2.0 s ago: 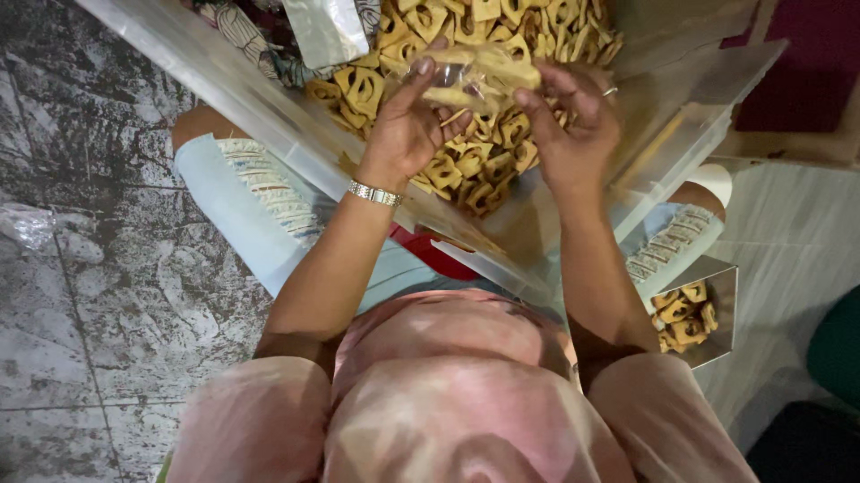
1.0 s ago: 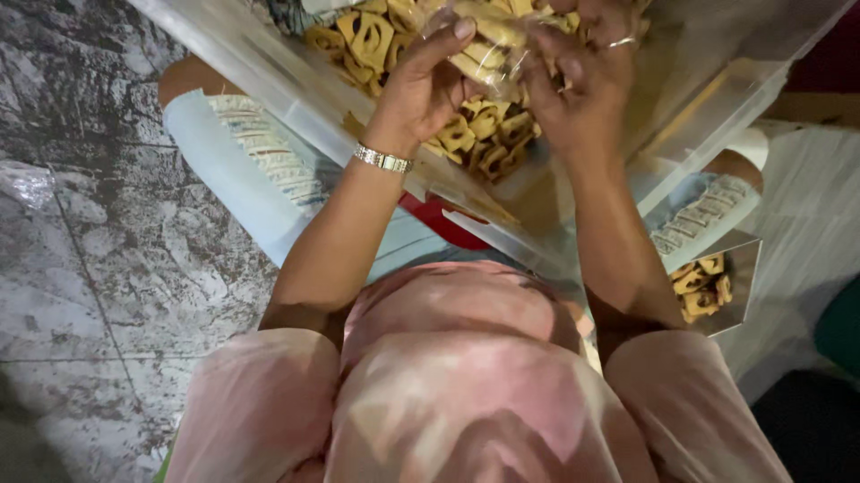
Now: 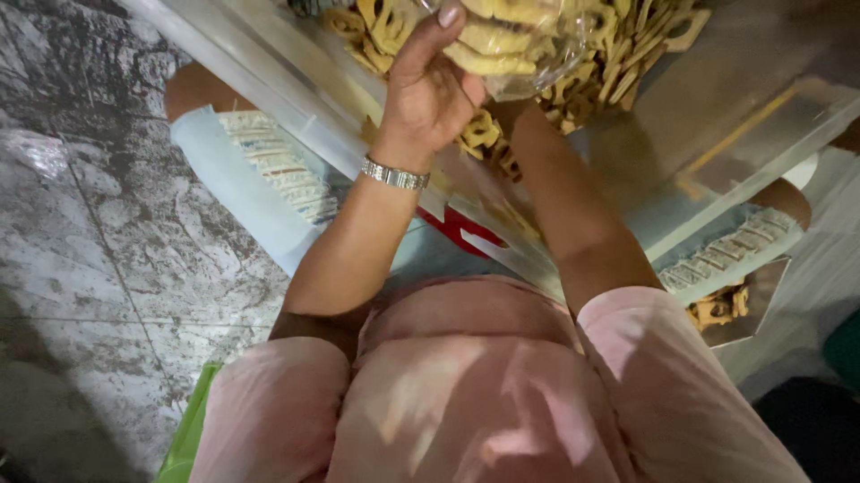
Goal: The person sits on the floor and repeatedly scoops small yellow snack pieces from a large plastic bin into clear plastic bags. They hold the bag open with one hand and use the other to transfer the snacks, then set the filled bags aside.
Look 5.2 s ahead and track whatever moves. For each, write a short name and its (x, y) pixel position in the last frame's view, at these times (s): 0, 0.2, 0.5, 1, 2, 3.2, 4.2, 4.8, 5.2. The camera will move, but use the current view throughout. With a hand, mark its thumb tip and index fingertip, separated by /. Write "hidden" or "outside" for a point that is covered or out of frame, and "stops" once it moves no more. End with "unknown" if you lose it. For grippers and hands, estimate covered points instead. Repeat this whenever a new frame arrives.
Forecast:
clear plastic snack bag: (508, 38) (506, 44) (513, 53) (535, 83) (551, 79) (590, 141) (572, 150) (551, 165) (538, 155)
yellow square snack piece: hidden hidden (694, 46) (602, 118) (559, 59) hidden hidden hidden hidden
left hand: (448, 17)/(471, 1) (449, 30)/(470, 10) (460, 38)/(478, 23) (504, 69)/(532, 20) (538, 97)/(559, 56) (533, 122)/(555, 90) (540, 112)/(566, 90) (536, 125)/(536, 101) (523, 97)/(531, 92)
right hand: (482, 27)/(469, 7) (489, 34)/(485, 3) (702, 93)/(766, 46) (630, 141)/(663, 130) (585, 148)/(601, 124) (629, 186)/(645, 175) (625, 189)/(634, 174) (648, 188)/(636, 191) (626, 167)/(610, 162)

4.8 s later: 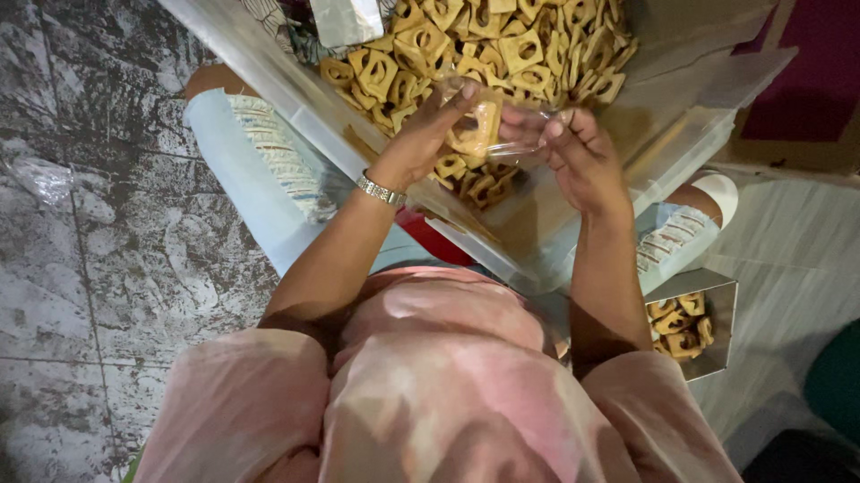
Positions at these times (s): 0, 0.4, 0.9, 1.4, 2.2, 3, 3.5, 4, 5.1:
clear plastic snack bag: (484, 123) (476, 122) (490, 19) outside outside outside outside outside outside
left hand: (468, 87)/(476, 90) (457, 66)/(471, 83) (480, 6)/outside outside outside outside outside outside outside
right hand: (552, 124)/(547, 134) (540, 121)/(531, 125) (569, 8)/(590, 1) outside outside outside outside outside outside

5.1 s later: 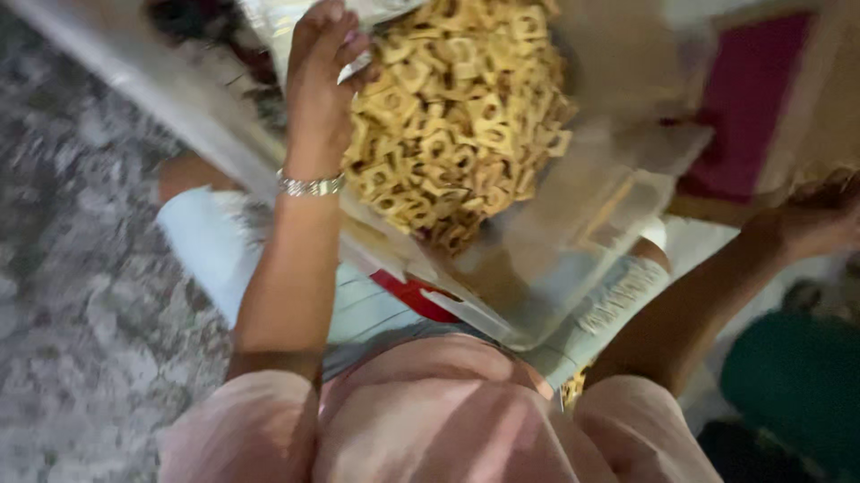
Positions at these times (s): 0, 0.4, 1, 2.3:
clear plastic snack bag: hidden hidden (234, 16) (476, 185)
left hand: (336, 24)/(333, 22) outside outside (478, 142)/(471, 167)
right hand: (780, 149)/(765, 143) (367, 115)/(362, 100) (310, 60)/(306, 58) (522, 151)/(513, 151)

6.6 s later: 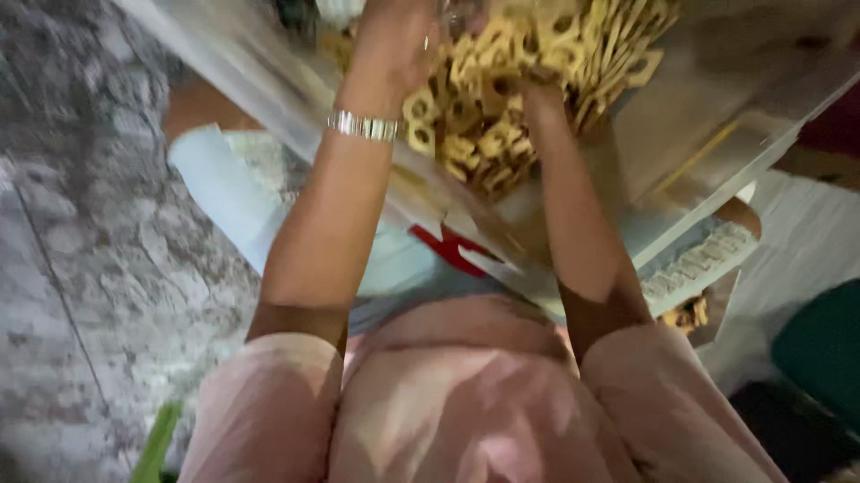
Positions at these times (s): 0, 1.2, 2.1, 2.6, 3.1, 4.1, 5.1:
clear plastic snack bag: (454, 19) outside outside outside outside (545, 13) outside
small stack of yellow square snacks: hidden (554, 6) outside outside outside (531, 7) outside
left hand: outside outside outside (553, 26)/outside (536, 86)/(534, 45) outside outside
right hand: (517, 78)/(522, 75) (584, 18)/outside (495, 55)/(521, 20) (557, 1)/outside outside (561, 22)/outside (447, 39)/(445, 24)

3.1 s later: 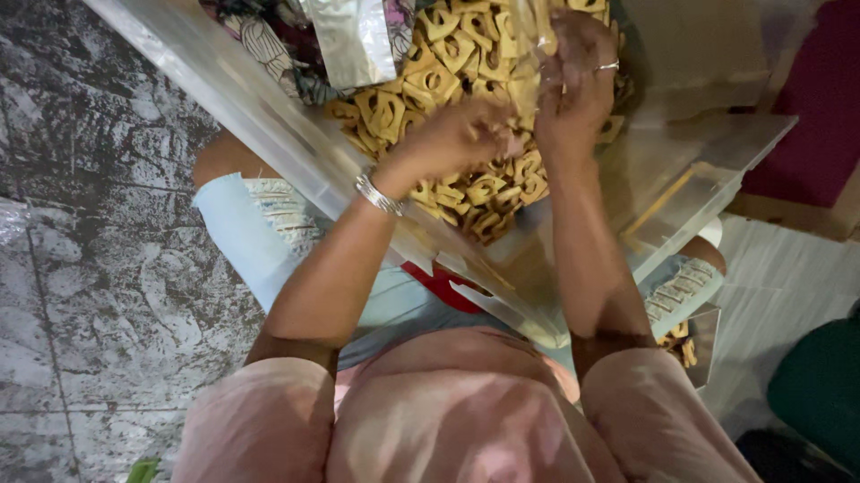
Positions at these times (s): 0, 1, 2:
clear plastic snack bag: (533, 54) (514, 93) (486, 50)
small stack of yellow square snacks: (529, 47) (502, 88) (456, 48)
left hand: (511, 148)/(507, 116) (469, 67)/(487, 61) (412, 27)/(426, 7)
right hand: (558, 60)/(551, 27) (527, 99)/(545, 70) (433, 109)/(431, 96)

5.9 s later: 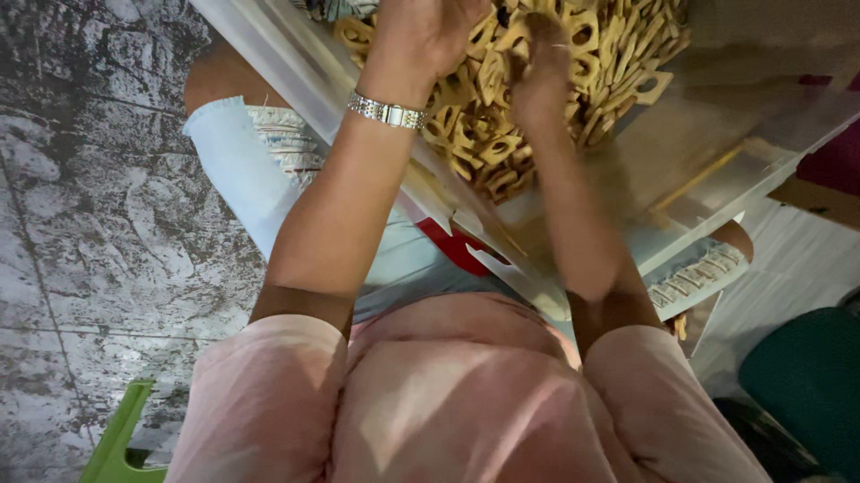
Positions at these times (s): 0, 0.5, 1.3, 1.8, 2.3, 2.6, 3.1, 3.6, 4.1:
yellow square snack piece: hidden hidden (715, 8) outside hidden hidden hidden hidden hidden
right hand: (541, 39)/(538, 20) (460, 62)/(466, 53) (741, 50)/(774, 18) (614, 13)/outside (608, 1)/outside outside outside outside outside

